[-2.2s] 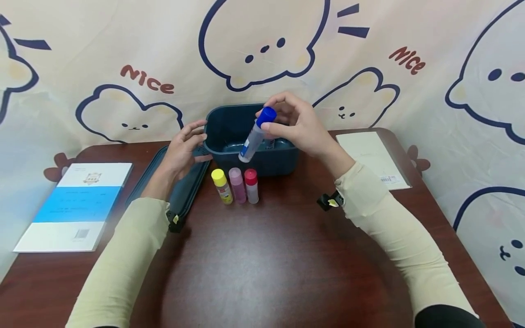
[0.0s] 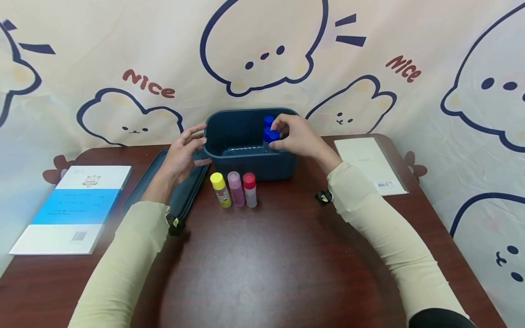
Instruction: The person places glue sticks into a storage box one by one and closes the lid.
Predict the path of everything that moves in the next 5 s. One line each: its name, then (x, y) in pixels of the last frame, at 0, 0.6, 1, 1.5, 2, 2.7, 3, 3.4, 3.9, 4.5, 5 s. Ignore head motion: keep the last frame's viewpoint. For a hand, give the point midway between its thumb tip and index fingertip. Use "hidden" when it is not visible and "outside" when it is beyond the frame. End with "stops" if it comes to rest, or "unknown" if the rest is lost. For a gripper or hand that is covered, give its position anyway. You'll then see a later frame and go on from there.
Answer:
clear glue stick with red cap: (250, 190) (250, 190) (250, 190) (250, 190) (250, 190) (250, 190) (250, 190) (250, 190) (249, 190) (252, 185) (259, 172)
right hand: (266, 138) (266, 142) (266, 143) (266, 140) (267, 138) (255, 148) (248, 160) (243, 174) (240, 183) (245, 174) (252, 157)

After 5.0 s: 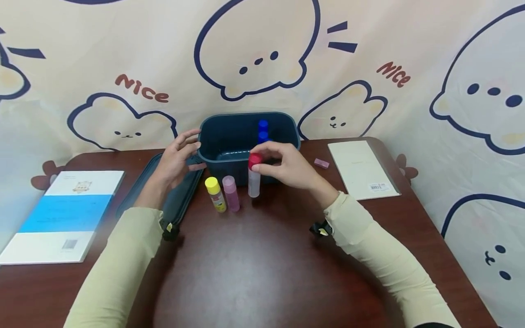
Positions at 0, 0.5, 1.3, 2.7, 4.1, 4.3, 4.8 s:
clear glue stick with red cap: (254, 176) (254, 160) (247, 154) (236, 137) (228, 139) stops
right hand: (247, 161) (250, 142) (252, 136) (241, 126) (221, 124) (219, 122) (215, 124)

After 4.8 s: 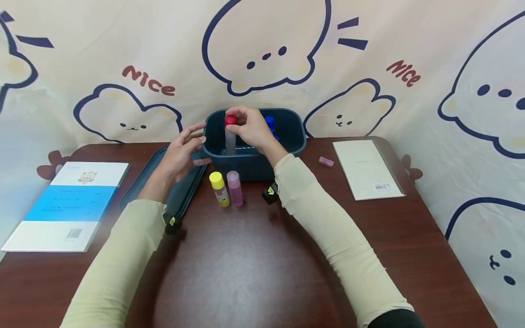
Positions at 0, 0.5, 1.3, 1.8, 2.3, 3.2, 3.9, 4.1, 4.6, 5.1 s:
right hand: (221, 119) (221, 122) (223, 129) (224, 128) (225, 122) (230, 122) (225, 126) (224, 126) (223, 133) (224, 144)

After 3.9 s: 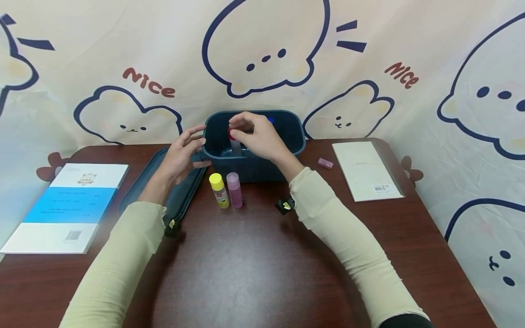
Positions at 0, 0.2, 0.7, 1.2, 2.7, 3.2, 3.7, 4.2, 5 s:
translucent pink glue stick: (235, 190) (235, 190) (235, 190) (235, 190) (234, 191) (234, 190) (236, 189) (237, 186) (234, 174)
right hand: (225, 127) (223, 127) (223, 135) (223, 146) (220, 182) (220, 183) (221, 181) (222, 178) (219, 165)

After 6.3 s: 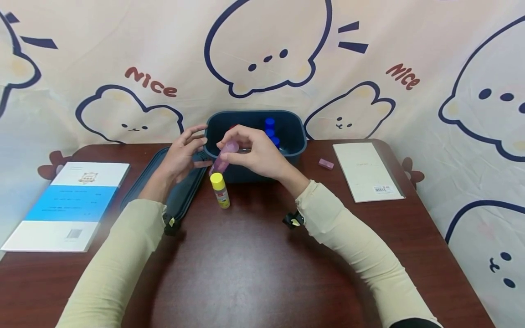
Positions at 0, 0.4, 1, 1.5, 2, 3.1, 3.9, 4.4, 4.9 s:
translucent pink glue stick: (224, 159) (223, 156) (223, 147) (226, 140) (237, 135) (238, 142) (238, 146) hidden hidden
right hand: (216, 149) (218, 143) (226, 132) (234, 126) (238, 121) (225, 138) (226, 143) (223, 139) (217, 139)

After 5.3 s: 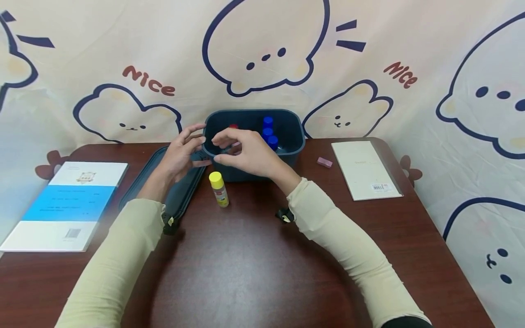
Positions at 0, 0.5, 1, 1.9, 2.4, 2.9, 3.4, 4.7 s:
glue stick with yellow cap: (219, 190) (219, 190) (219, 190) (219, 184) (217, 171) (219, 156) (221, 148) (244, 121)
right hand: (208, 150) (199, 170) (198, 177) (203, 174) (205, 158) (213, 139) (219, 131) (246, 104)

